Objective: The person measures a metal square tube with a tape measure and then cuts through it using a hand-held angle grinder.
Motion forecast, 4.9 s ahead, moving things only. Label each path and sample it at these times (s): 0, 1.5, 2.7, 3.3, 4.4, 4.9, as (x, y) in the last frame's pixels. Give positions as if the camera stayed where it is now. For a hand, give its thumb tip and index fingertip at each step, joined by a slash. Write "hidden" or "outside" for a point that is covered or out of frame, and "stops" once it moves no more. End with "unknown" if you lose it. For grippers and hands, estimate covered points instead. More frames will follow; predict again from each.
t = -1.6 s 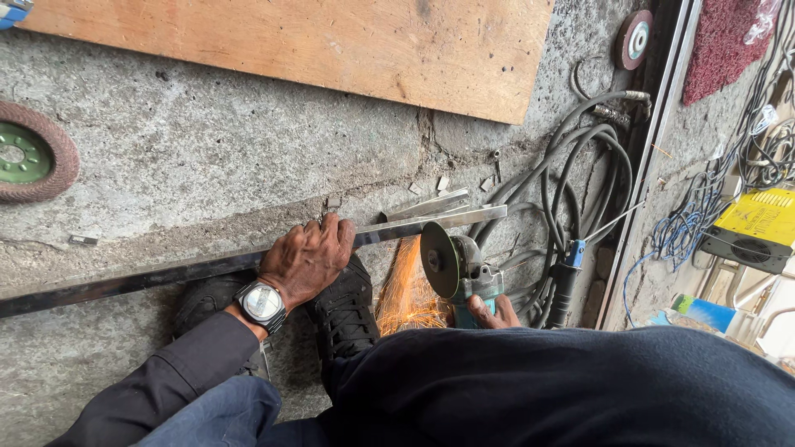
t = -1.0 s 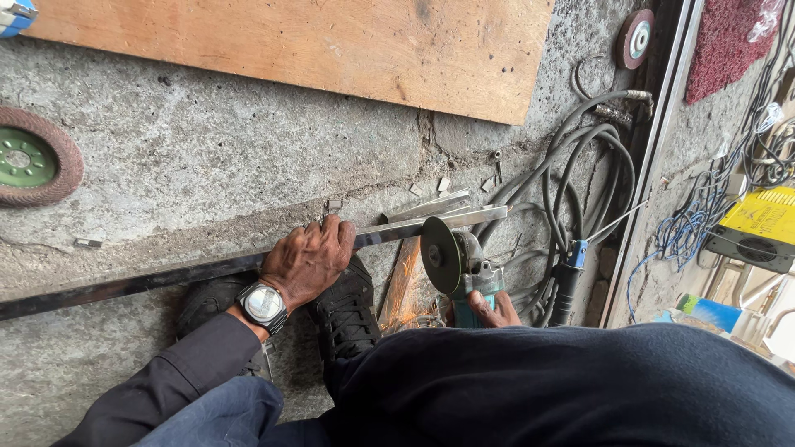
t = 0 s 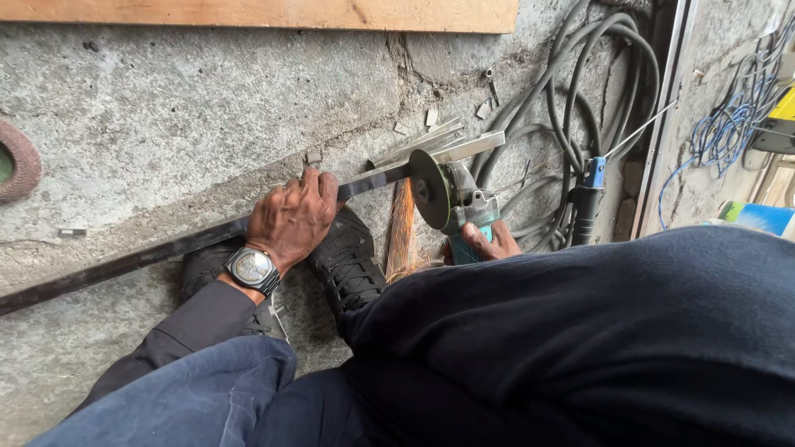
teal angle grinder: (457, 209) (456, 197) (455, 190) (453, 189) (483, 167) (445, 69)
long square metal tube: (236, 228) (220, 228) (207, 231) (190, 235) (126, 102) (98, 105)
left hand: (326, 181)/(315, 184) (329, 179)/(318, 185) (327, 180)/(317, 187) (324, 180)/(317, 183) outside outside
right hand: (466, 225)/(473, 231) (456, 211)/(465, 218) (455, 209)/(458, 215) (455, 206)/(457, 209) (518, 171)/(469, 176) (498, 46)/(413, 49)

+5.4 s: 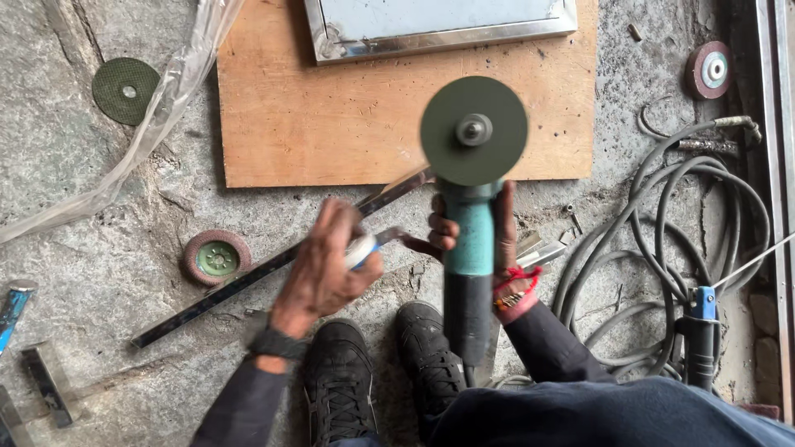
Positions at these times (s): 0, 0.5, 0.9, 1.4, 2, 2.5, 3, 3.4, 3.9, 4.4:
teal angle grinder: (472, 205) (595, 180) (562, 240) (549, 248) (497, 244) (489, 228) (489, 228) (486, 229) (486, 228) (521, 248)
white and blue tape measure: (358, 251) (253, 279) (268, 272) (270, 270) (275, 271) (278, 270) (278, 271) (277, 271) (278, 271) (261, 248)
left hand: (374, 247)/(355, 241) (276, 269)/(270, 267) (290, 261)/(283, 255) (291, 259)/(285, 254) (298, 257)/(280, 256) (300, 257)/(281, 260) (299, 256)/(280, 260) (300, 256)/(281, 259) (299, 255)/(280, 259) (293, 230)/(265, 224)
right hand: (519, 183)/(444, 183) (652, 176)/(567, 174) (610, 226)/(539, 221) (591, 231)/(527, 229) (514, 240)/(489, 239) (491, 228)/(477, 225) (492, 226)/(482, 217) (487, 230)/(481, 214) (486, 227)/(482, 220) (533, 242)/(507, 235)

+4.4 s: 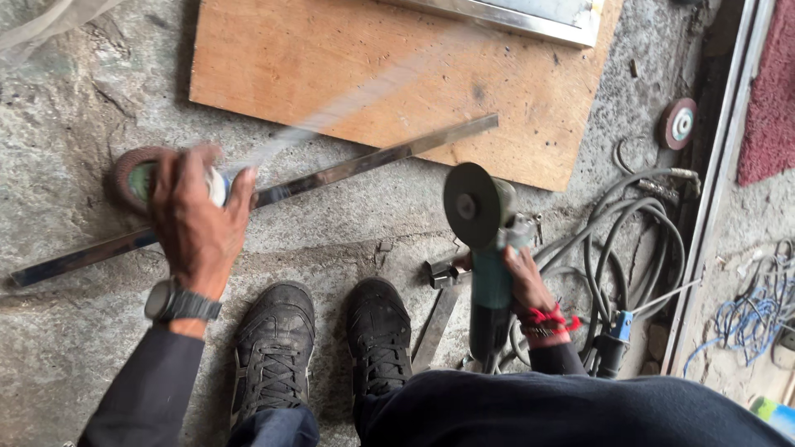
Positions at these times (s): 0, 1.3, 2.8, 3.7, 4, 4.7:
teal angle grinder: (489, 248) (488, 349) (493, 337) (493, 331) (491, 330) (488, 323)
long square metal tube: (263, 199) (289, 322) stops
white and blue tape measure: (214, 187) (235, 161) stops
left hand: (260, 175)/(228, 160) (381, 289)/(389, 274) (381, 287)/(382, 279) stops
right hand: (505, 245)/(477, 232) (499, 364)/(497, 366) (499, 354)/(497, 360) (497, 350)/(495, 357) (497, 348)/(495, 356) (496, 340)/(495, 348)

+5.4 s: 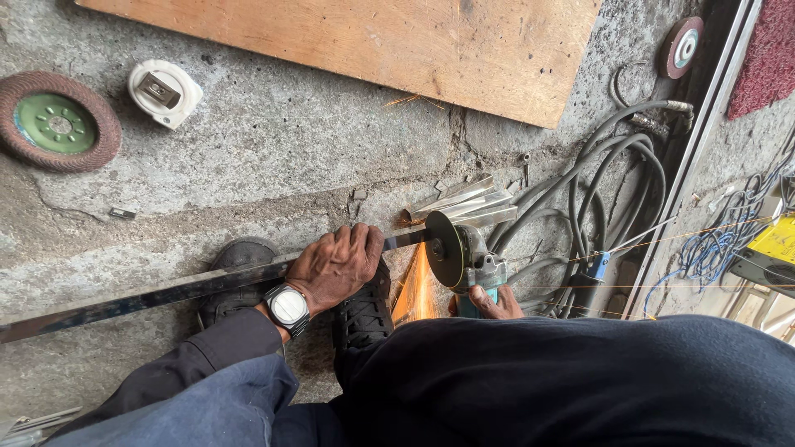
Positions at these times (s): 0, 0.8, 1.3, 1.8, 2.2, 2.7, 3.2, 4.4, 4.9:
teal angle grinder: (470, 263) (465, 262) (523, 250) (589, 294) (603, 299) (584, 272) (550, 222) (487, 164) (484, 161)
long square metal tube: (255, 276) (218, 288) hidden hidden hidden hidden hidden hidden hidden
white and blue tape measure: (164, 93) (164, 93) (164, 93) (144, 102) (50, 63) outside stops
bunch of short metal tube pieces: (455, 200) (455, 200) (455, 200) (455, 200) (455, 200) (460, 196) outside hidden hidden
short square metal tube piece: hidden hidden hidden hidden hidden hidden hidden (395, 59) (418, 58)
left hand: (361, 239)/(361, 227) (360, 239)/(361, 228) (191, 109)/(198, 95) (143, 145)/(184, 118) (438, 244)/(430, 182) (429, 222)/(430, 188) outside (356, 61)/(414, 15) (381, 54)/(444, 3)
right hand: (471, 280)/(476, 283) (474, 281)/(474, 282) (536, 260)/(497, 249) (634, 312)/(573, 276) (650, 318)/(591, 277) (625, 289)/(569, 254) (582, 217)/(540, 199) (466, 187)/(487, 171) (465, 191)/(485, 162)

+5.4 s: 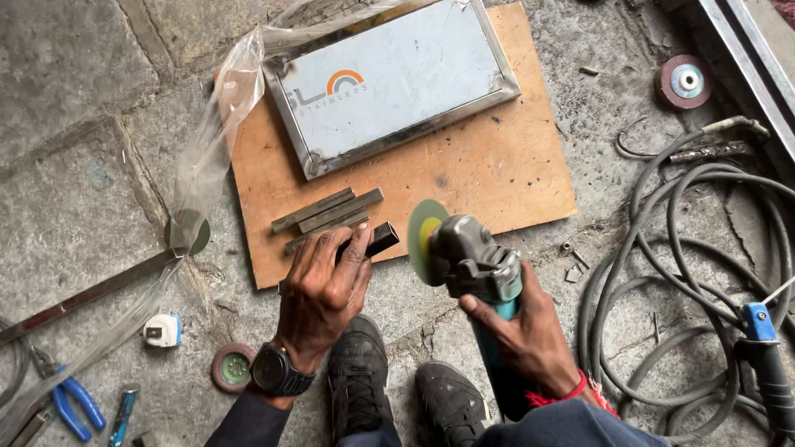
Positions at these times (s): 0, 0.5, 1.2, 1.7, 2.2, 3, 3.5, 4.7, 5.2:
teal angle grinder: (479, 276) (475, 277) (471, 271) (471, 270) (470, 271) (481, 287) (477, 294) (444, 287) (452, 261)
short square metal tube piece: (375, 242) (376, 250) (378, 264) (368, 297) (345, 293) (235, 146) stops
short square metal tube piece: (312, 210) (312, 210) (312, 210) (312, 210) (312, 210) (336, 222) (363, 243) hidden (384, 245)
left hand: (361, 259)/(363, 220) (375, 269)/(367, 238) (376, 267)/(385, 275) (360, 259)/(392, 284) (343, 249)/(365, 273) (331, 224)/(325, 215) (357, 253)/(363, 226) (354, 264)/(372, 233) (380, 243)/(389, 221)
right hand: (465, 302)/(493, 266) (462, 304)/(485, 272) (459, 294)/(488, 267) (460, 292)/(480, 266) (465, 290)/(476, 274) (475, 306)/(491, 287) (465, 319)/(490, 296) (443, 318)/(473, 270) (458, 277)/(482, 243)

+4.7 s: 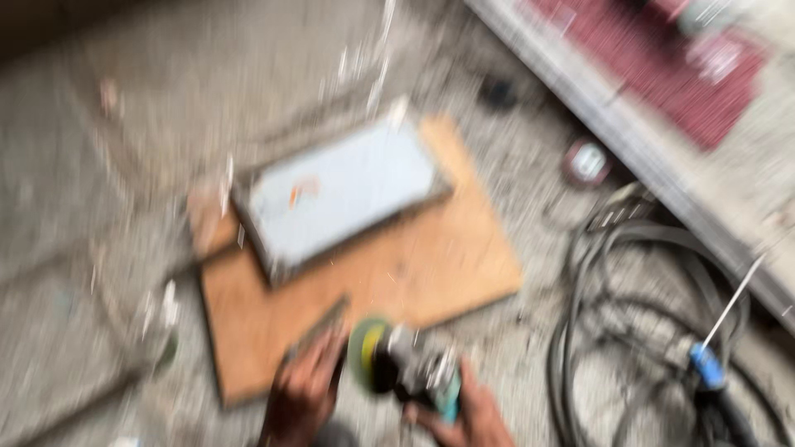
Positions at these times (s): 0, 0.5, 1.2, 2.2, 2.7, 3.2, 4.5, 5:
teal angle grinder: (412, 370) (420, 342) (446, 349) (443, 349) (452, 351) (457, 357) (418, 361) (424, 359)
short square metal tube piece: hidden (354, 337) (345, 338) (353, 366) (292, 312) (275, 329) stops
short square metal tube piece: (324, 321) (324, 321) (324, 321) (324, 321) (324, 321) (331, 323) (317, 364) (323, 361)
left hand: (323, 359)/(338, 325) (349, 333)/(356, 310) (345, 353)/(338, 317) (349, 352)/(366, 352) (310, 302)/(301, 302) (341, 337)/(324, 316) (322, 350)/(324, 328) (323, 348)/(326, 325)
right hand: (415, 403)/(438, 348) (427, 357)/(447, 320) (436, 380)/(459, 342) (438, 378)/(455, 345) (445, 372)/(466, 362) (450, 377)/(470, 366) (412, 407)/(445, 360) (418, 401)/(446, 355)

